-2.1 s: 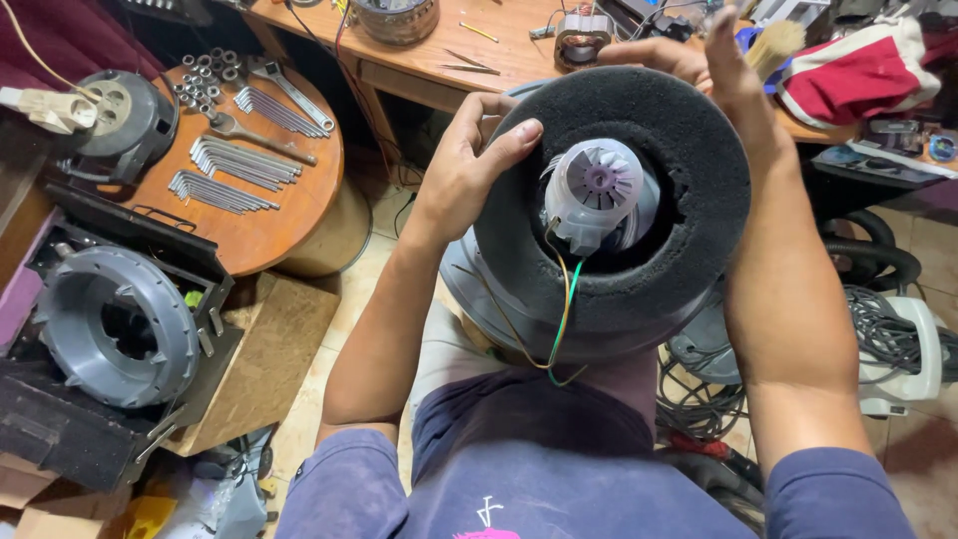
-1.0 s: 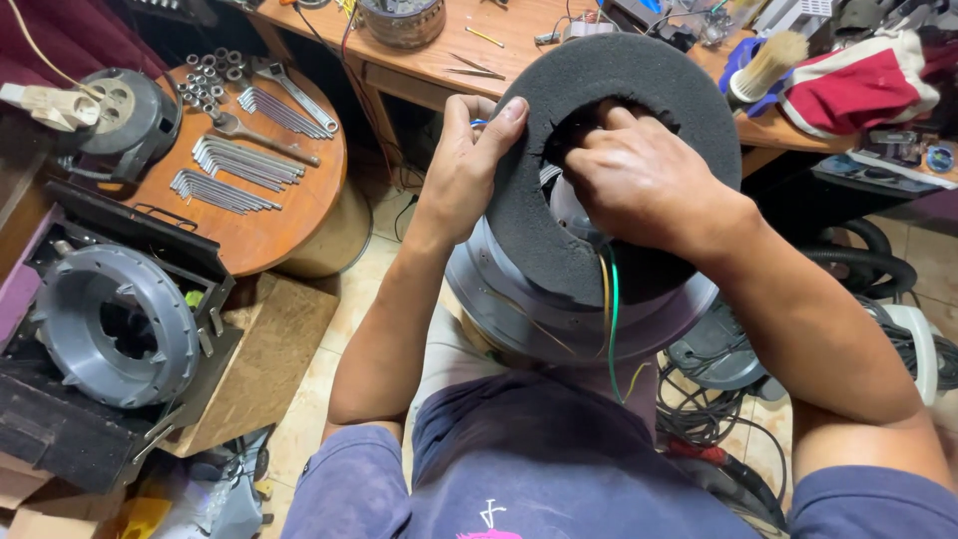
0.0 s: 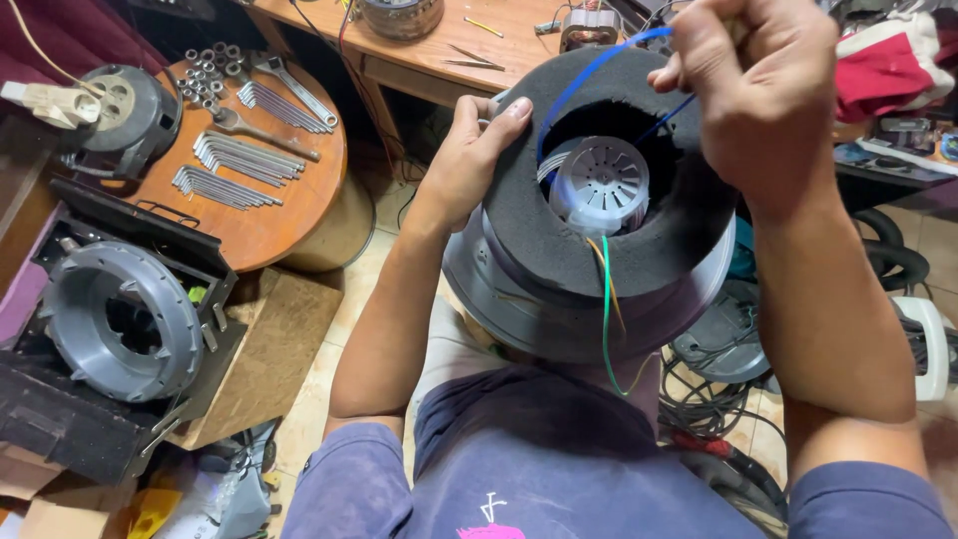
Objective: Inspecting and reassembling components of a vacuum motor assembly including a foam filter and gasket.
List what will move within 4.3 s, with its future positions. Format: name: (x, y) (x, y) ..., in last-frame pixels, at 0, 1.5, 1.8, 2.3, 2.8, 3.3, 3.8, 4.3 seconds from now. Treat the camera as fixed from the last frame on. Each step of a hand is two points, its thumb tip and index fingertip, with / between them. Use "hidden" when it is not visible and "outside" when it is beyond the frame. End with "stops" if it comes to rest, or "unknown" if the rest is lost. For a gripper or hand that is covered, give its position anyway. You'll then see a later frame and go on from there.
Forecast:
green and yellow wire: (606, 326) (606, 326) (606, 326) (606, 326) (606, 326) (606, 326) (681, 276) (684, 273)
brown wire: (617, 307) (617, 307) (617, 307) (617, 307) (617, 307) (617, 307) (665, 274) (689, 232)
left hand: (516, 109)/(509, 121) (527, 100)/(528, 114) (532, 109)/(528, 134) (532, 113)/(530, 125) (543, 156)/(531, 128) (547, 169)/(524, 136) (545, 190)/(512, 146) (542, 202)/(534, 143)
right hand: (660, 48)/(654, 54) (692, 129)/(688, 96) (675, 145)/(668, 124) (671, 150)/(670, 119) (665, 212)/(689, 138) (658, 214)/(685, 147) (661, 298)/(672, 268) (705, 257)/(689, 230)

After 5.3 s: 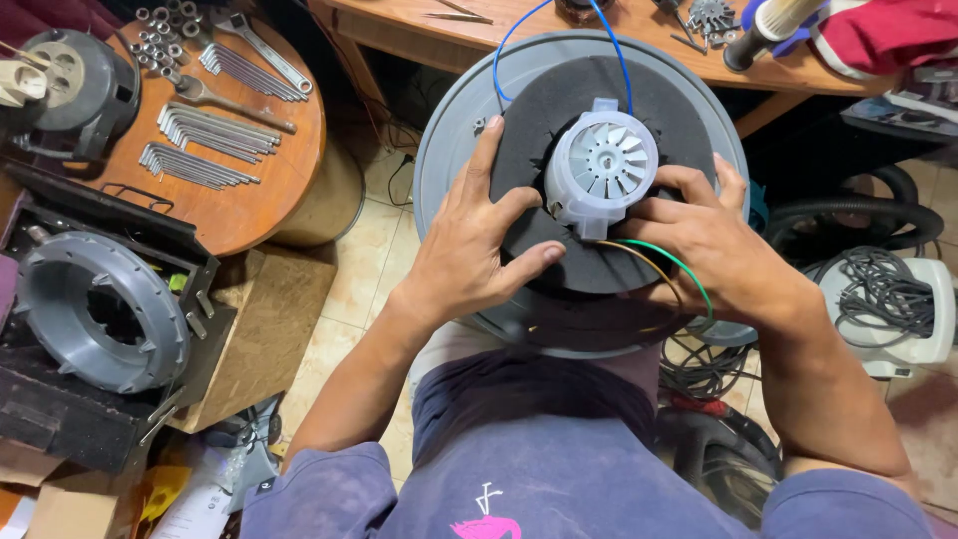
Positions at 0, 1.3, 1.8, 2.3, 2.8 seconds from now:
black foam filter ring: (602, 175) (609, 172) (620, 165) (602, 149) (592, 134)
left hand: (554, 246)/(536, 209) (571, 265)/(546, 167) (602, 248)/(574, 150) (508, 122)/(503, 60) (461, 47)/(513, 54)
right hand: (631, 308)/(611, 234) (679, 290)/(666, 197) (726, 253)/(706, 110) (742, 164)/(720, 103) (667, 41)/(639, 20)

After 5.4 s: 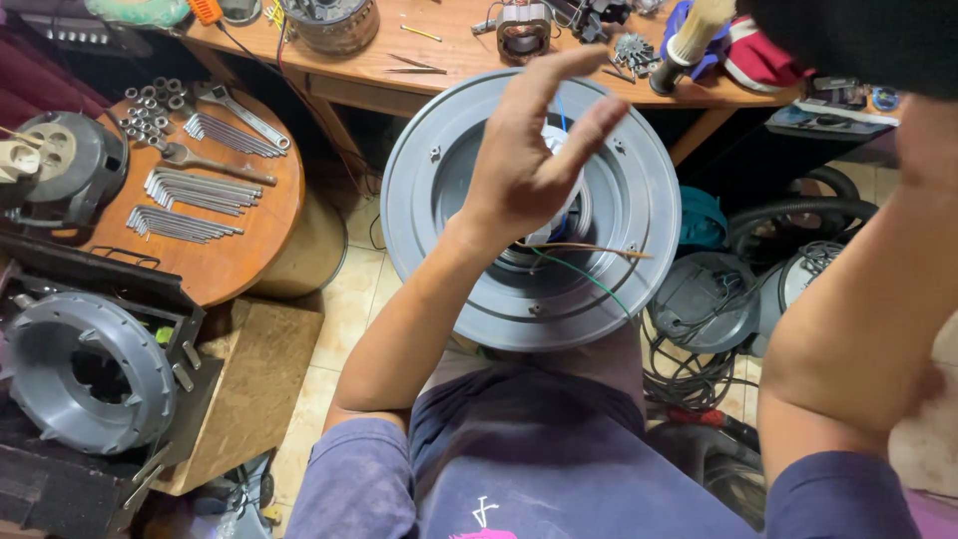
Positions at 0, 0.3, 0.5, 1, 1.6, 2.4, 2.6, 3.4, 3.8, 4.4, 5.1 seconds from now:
black foam filter ring: hidden (827, 45) (425, 139) (368, 155) (326, 279) (324, 264) (333, 170) (311, 256) (326, 152) (336, 264) (326, 302)
left hand: (619, 131)/(604, 70) (267, 156)/(272, 68) (226, 223)/(256, 134) (264, 273)/(314, 235) (271, 318)/(317, 289) (295, 308)/(312, 295) (279, 339)/(320, 303) (304, 291)/(324, 282) (264, 327)/(313, 290) (321, 275)/(315, 268) (268, 336)/(309, 296)

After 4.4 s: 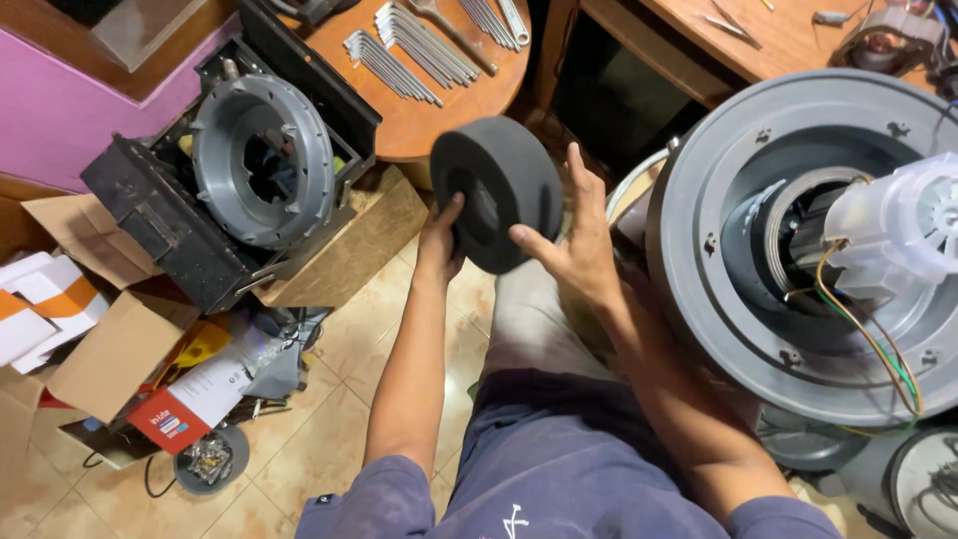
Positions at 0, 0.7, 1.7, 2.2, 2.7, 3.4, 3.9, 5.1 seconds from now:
black foam filter ring: (495, 195) (469, 224) (458, 270) (459, 216) (528, 168) (448, 230) (462, 242) (509, 196)
left hand: (463, 194)/(456, 184) (386, 221)/(436, 206) (364, 254)/(414, 256) (427, 240)/(439, 234) (369, 266)/(417, 250) (433, 256)/(433, 258) (375, 254)/(415, 233) (414, 203)/(459, 191)
right hand: (511, 233)/(558, 154) (496, 261)/(529, 181) (510, 303)/(539, 236) (506, 292)/(549, 195) (526, 271)/(622, 206) (466, 305)/(520, 200) (495, 301)/(504, 209) (570, 315)/(580, 242)

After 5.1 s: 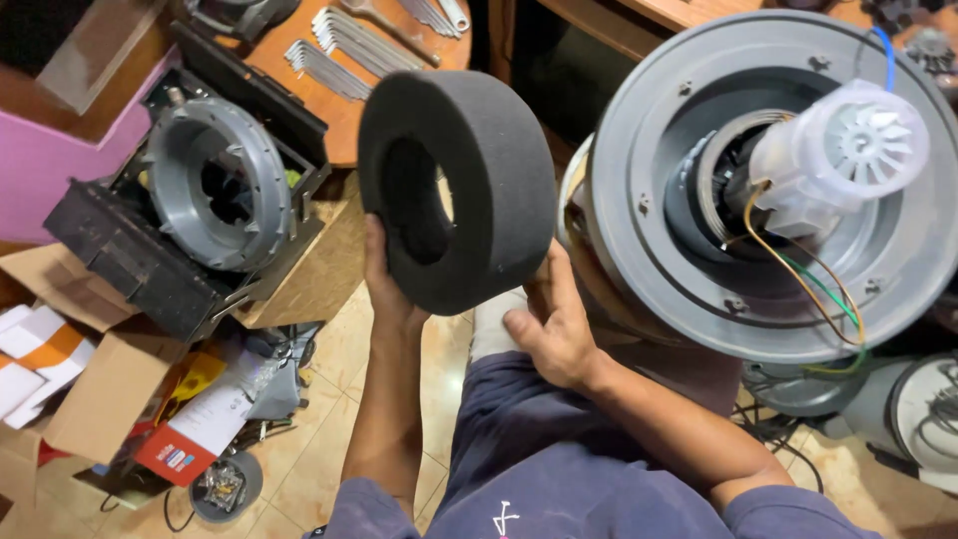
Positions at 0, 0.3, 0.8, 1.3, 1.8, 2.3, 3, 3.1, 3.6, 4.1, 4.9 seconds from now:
black foam filter ring: (454, 190) (572, 153) (715, 120) (704, 148) (829, 279) (811, 287) (813, 287) (819, 297) (841, 313) (835, 319) (890, 284)
green and yellow wire: (841, 307) (841, 307) (779, 285) (835, 327) (748, 263) (741, 259) (714, 261) (720, 272) (754, 333) (721, 337) (640, 348)
brown wire: (808, 289) (808, 289) (772, 318) (828, 383) (760, 250) (764, 245) (777, 240) (786, 259) hidden hidden (826, 282)
left hand: (367, 209)/(413, 192) (436, 166)/(478, 135) (586, 113)/(633, 88) (590, 135)/(628, 112) (730, 241)/(703, 155) (771, 234)/(759, 224) (756, 234)/(739, 225) (768, 250)/(753, 238) (811, 289)/(847, 271) (790, 280)/(794, 281) (803, 296)/(822, 273)
right hand: (519, 298)/(522, 225) (695, 327)/(722, 273) (795, 307)/(813, 270) (848, 319)/(842, 296) (822, 273)/(826, 238) (817, 279)/(818, 247) (833, 349)/(824, 313) (844, 335)/(832, 299) (916, 289)/(866, 246) outside/(936, 228) (923, 325)/(921, 278)

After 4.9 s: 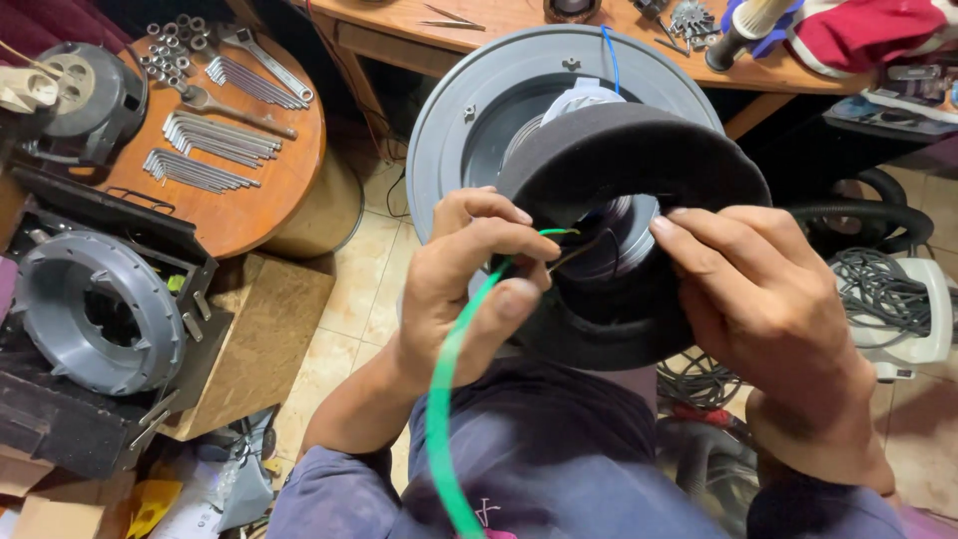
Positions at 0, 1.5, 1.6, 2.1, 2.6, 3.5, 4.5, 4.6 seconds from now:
black foam filter ring: (626, 237) (623, 220) (619, 219) (609, 185) (625, 186) (651, 159) (658, 112) (669, 110)
blue wire: (612, 58) (612, 58) (612, 58) (612, 58) (612, 58) hidden (661, 70) (648, 56)
green and yellow wire: (445, 367) (625, 307) (644, 305) (688, 426) (662, 268) stops
brown wire: (576, 252) hidden (571, 262) (574, 294) (616, 275) stops
left hand: (538, 280)/(551, 251) (529, 258)/(488, 165) (528, 254)/(484, 164) (500, 220)/(478, 154) (518, 207)/(491, 136) (532, 186)/(497, 120) (531, 122)/(498, 89) (543, 121)/(504, 89)
right hand: (690, 254)/(661, 217) (612, 252)/(583, 243) (610, 247)/(597, 244) (629, 377)/(586, 347) (730, 204)/(743, 152) outside (687, 76)/(666, 79) (690, 90)/(668, 92)

